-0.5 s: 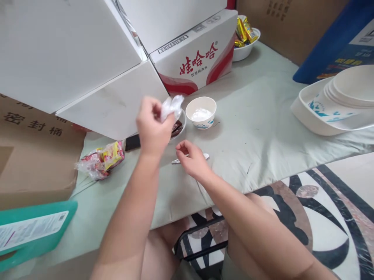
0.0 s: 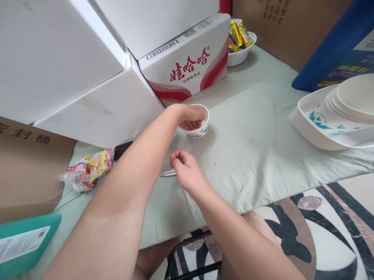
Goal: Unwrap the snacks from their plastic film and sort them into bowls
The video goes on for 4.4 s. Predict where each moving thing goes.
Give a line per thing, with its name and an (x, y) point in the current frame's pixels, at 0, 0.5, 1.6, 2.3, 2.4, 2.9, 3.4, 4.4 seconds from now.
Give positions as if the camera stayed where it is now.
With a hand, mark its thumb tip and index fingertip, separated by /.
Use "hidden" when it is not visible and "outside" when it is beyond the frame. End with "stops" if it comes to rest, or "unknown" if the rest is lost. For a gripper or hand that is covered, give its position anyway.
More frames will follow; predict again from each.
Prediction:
clear plastic film: (176, 124) (192, 124) hidden hidden hidden hidden hidden hidden
film-wrapped yellow and pink snack pack: (99, 163) (99, 163) (99, 163) (104, 193) (103, 200) (132, 199) (133, 187) (129, 183)
white utility knife: (171, 173) (171, 173) (171, 173) (171, 173) (171, 173) (171, 173) (171, 173) (135, 188)
left hand: (201, 125)/(200, 121) (182, 105)/(184, 107) (90, 204)/(80, 216) (70, 207)/(67, 218) (77, 209)/(81, 203) (134, 212)/(137, 176) (137, 193)/(137, 184) (137, 189)/(136, 181)
right hand: (171, 159)/(170, 161) (169, 155)/(170, 158) (98, 188)/(87, 168) (103, 204)/(98, 176) (101, 214)/(100, 181) (138, 202)/(137, 183) (162, 184)/(157, 173) (140, 187)/(146, 189)

